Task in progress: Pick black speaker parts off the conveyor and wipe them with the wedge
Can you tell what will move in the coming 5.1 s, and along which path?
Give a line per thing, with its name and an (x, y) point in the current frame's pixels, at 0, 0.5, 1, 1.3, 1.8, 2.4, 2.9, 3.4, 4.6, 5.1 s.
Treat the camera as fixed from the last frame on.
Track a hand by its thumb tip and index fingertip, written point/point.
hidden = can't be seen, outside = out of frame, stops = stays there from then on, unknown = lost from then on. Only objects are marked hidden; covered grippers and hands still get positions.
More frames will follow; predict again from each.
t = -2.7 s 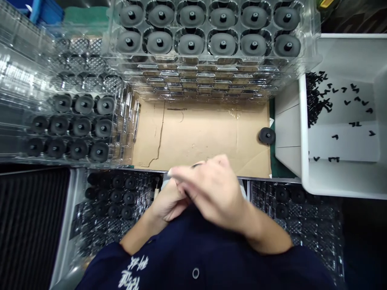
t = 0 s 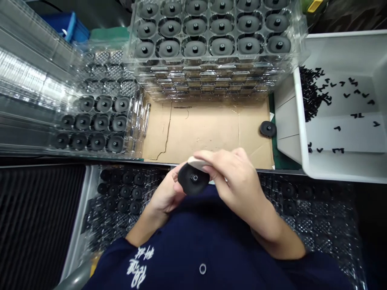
cream wedge sponge: (197, 164) (166, 168) (216, 153) (182, 182) (202, 158) (216, 140) (178, 165) (219, 145) stops
black oval speaker part: hidden hidden (182, 166) (177, 162) (193, 177) (187, 173) (189, 160) (180, 162) hidden (91, 206)
right hand: (199, 166)/(184, 160) (192, 167)/(174, 160) (215, 154)/(210, 149) (185, 179)/(174, 170) (199, 180)/(186, 171) (215, 143)/(210, 136) (193, 170)/(182, 160) (219, 150)/(213, 143) (191, 167)/(192, 162) (194, 159)/(199, 158)

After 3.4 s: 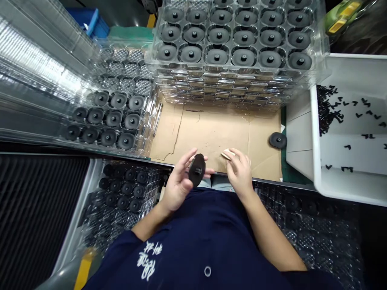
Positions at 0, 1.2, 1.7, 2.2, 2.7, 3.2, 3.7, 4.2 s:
black oval speaker part: (197, 170) hidden (91, 203) (84, 215) hidden hidden hidden hidden
left hand: (186, 180)/(197, 151) (146, 188)/(148, 192) (88, 202)/(84, 203) (92, 209)/(87, 210) (180, 166)/(187, 163) (200, 155)/(204, 146) stops
right hand: (228, 159)/(222, 151) (199, 173)/(199, 168) (201, 165)/(205, 164) (200, 166)/(205, 164) (199, 174)/(194, 174) outside unknown

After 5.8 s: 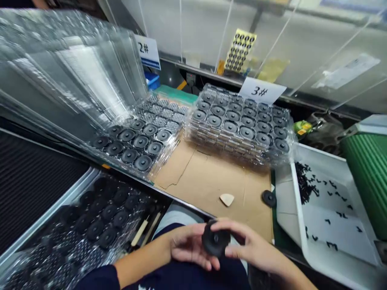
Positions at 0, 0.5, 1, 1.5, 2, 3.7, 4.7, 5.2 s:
cream wedge sponge: (227, 199) (227, 199) (227, 199) (224, 198) (208, 196) (209, 203) (208, 206) (225, 210)
black oval speaker part: (216, 238) (202, 187) (207, 201) (207, 192) (217, 201) (221, 223) (227, 205) (227, 215)
left hand: (207, 233)/(222, 236) (202, 202)/(204, 200) (194, 199)/(211, 205) (198, 198)/(199, 187) (205, 203)/(206, 192) (219, 223)/(218, 209) (212, 212)/(211, 194) (212, 219)/(214, 202)
right hand: (225, 253)/(212, 228) (211, 195)/(202, 191) (214, 202)/(204, 205) (224, 199)/(225, 193) (221, 203)/(216, 191) (223, 210)/(215, 198) (220, 211)/(214, 200) (226, 223)/(220, 211)

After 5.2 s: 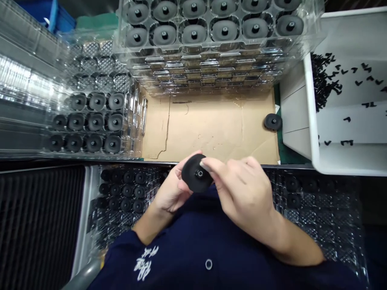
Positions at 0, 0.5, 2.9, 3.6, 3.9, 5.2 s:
cream wedge sponge: (204, 164) (191, 158) (195, 167) (222, 163) (206, 152) (182, 177)
black oval speaker part: (198, 173) (199, 178) (198, 184) (193, 173) (190, 171) (194, 168)
left hand: (191, 180)/(197, 156) (186, 186)/(203, 160) (194, 181)/(204, 166) (176, 177)/(198, 154) (184, 180)/(189, 155) (191, 177)/(190, 150)
right hand: (208, 178)/(197, 168) (208, 163)/(194, 157) (208, 173)/(191, 167) (225, 165)/(220, 156) (211, 153)/(202, 146) (200, 191)/(185, 175)

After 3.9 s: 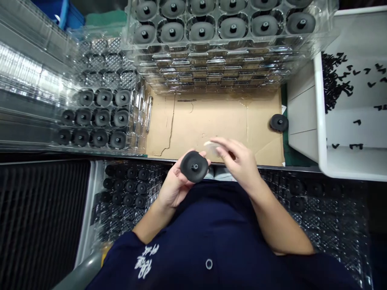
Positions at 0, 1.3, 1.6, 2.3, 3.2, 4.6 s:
cream wedge sponge: (212, 148) (187, 171) (191, 180) (192, 164) (224, 144) (229, 145)
black oval speaker part: (195, 167) (200, 164) (201, 171) (207, 182) (195, 170) (216, 225)
left hand: (190, 176)/(194, 151) (197, 173)/(196, 146) (198, 183)/(204, 150) (199, 181)/(212, 161) (179, 169)/(200, 149) (227, 240)/(191, 211)
right hand: (216, 151)/(208, 142) (206, 187)/(191, 171) (208, 190)/(193, 177) (215, 168)/(198, 164) (228, 143)/(223, 136) (228, 233)/(218, 220)

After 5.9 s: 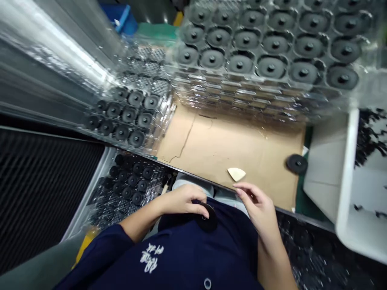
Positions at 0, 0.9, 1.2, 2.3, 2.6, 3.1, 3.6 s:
black oval speaker part: (206, 216) (105, 91) stops
left hand: (211, 218)/(199, 211) (97, 88)/(97, 92) (100, 115)/(96, 108) (103, 87)/(106, 88) (107, 87)/(105, 88) (96, 84)/(96, 82) (158, 182)/(168, 182)
right hand: (237, 189)/(232, 187) (249, 162)/(248, 161) (249, 160)/(249, 159) (236, 164)/(239, 161) (236, 164)/(239, 162) (236, 165)/(239, 162) (238, 163)/(241, 158)

